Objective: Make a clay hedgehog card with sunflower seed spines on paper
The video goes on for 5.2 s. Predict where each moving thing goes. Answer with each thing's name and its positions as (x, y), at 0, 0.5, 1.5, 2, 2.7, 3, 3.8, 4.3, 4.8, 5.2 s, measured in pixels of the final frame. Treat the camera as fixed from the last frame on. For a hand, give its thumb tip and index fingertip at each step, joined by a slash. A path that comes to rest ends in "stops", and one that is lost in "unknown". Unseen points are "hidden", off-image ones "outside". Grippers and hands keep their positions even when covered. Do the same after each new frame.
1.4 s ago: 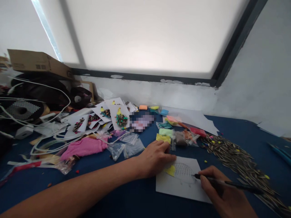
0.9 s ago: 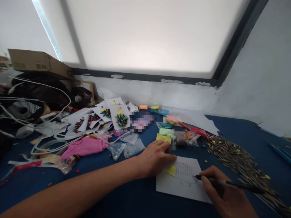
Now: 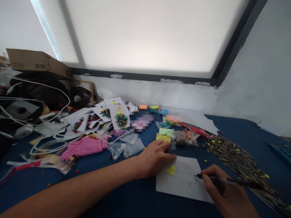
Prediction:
black pen: (229, 180) (233, 184) (209, 187) (210, 187) (212, 187) (213, 187) (215, 187) stops
right hand: (201, 174)/(202, 182) (201, 175)/(202, 182) (184, 179)/(181, 180) (187, 178)/(184, 183) (187, 179)/(185, 183) (188, 179)/(186, 183) (189, 179)/(188, 183) (192, 176)/(191, 181) (190, 179)/(191, 183) (191, 180)/(191, 184)

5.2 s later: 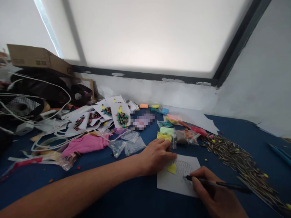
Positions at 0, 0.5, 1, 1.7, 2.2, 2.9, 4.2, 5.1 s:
black pen: (217, 184) (221, 183) (219, 183) (220, 184) (222, 184) (222, 182) (229, 180) (226, 183)
right hand: (192, 178)/(191, 182) (194, 177)/(193, 183) (194, 175)/(192, 180) (194, 177)/(193, 182) (196, 177)/(195, 184) (196, 176)/(195, 182) (200, 174)/(201, 183) (198, 175)/(198, 182)

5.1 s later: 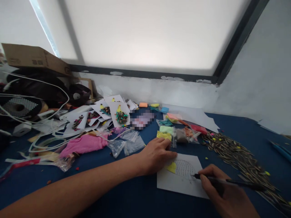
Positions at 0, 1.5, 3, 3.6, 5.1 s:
black pen: (227, 182) (230, 181) (234, 181) (232, 180) (234, 162)
left hand: (170, 157)/(175, 157) (169, 157)/(175, 157) (170, 158)/(175, 157) (170, 157)/(175, 157) (168, 152)/(177, 150)
right hand: (198, 174)/(198, 181) (201, 174)/(200, 181) (203, 173)/(204, 181) (203, 174)/(203, 183) (213, 158)/(217, 176)

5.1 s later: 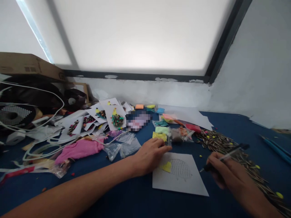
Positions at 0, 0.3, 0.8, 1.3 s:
black pen: (225, 158) (214, 168) (219, 166) (214, 161)
left hand: (163, 152)/(172, 149) (164, 151)/(170, 149) (160, 149)/(167, 147) (148, 166)/(154, 155)
right hand: (205, 155)/(210, 172) (202, 159)/(213, 176) (203, 163)/(212, 179) (204, 158)/(200, 154)

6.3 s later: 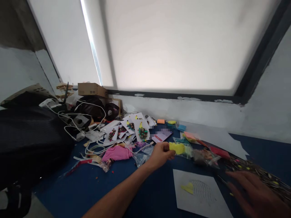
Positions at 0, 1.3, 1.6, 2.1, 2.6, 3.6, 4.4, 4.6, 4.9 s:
bag of yellow clay: (178, 148) (192, 163) (175, 145) (172, 147) stops
bag of brown clay: (199, 157) (199, 157) (199, 157) (199, 157) (199, 157) (200, 156) (214, 154) (212, 157) (210, 160)
left hand: (177, 152)/(173, 153) (190, 161)/(188, 168) (174, 146)/(173, 149) (173, 155)/(166, 140) (187, 174)/(186, 174) (185, 171)/(187, 162) (183, 170)/(185, 165) (181, 165)/(181, 162) (183, 170)/(183, 159)
right hand: (224, 180)/(219, 172) (205, 171)/(200, 176) (205, 171)/(203, 175) (224, 168)/(218, 164) (208, 173)/(203, 161) (198, 162)/(196, 154) (216, 161)/(212, 154) unknown

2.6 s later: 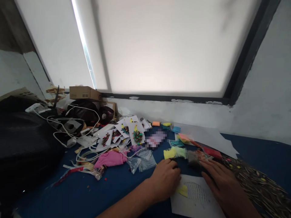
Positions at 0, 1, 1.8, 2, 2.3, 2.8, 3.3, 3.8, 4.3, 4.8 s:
bag of brown clay: (193, 159) (193, 157) (206, 155) (204, 157) (202, 161) (180, 165) (171, 154) (173, 150) hidden hidden
bag of orange-red clay: (204, 157) (204, 157) (204, 157) (204, 157) (204, 157) (204, 157) (190, 155) (194, 156) (181, 167) (178, 165)
left hand: (181, 176)/(180, 176) (179, 173)/(181, 164) (177, 172)/(179, 167) (175, 167)/(175, 164) (177, 172)/(177, 161) (184, 163)/(186, 159) (173, 164)/(172, 148) (170, 162)/(178, 152) (186, 160)/(184, 157) (181, 158)/(182, 162)
right hand: (201, 174)/(197, 162) (192, 163)/(190, 155) (208, 161)/(205, 154) unknown

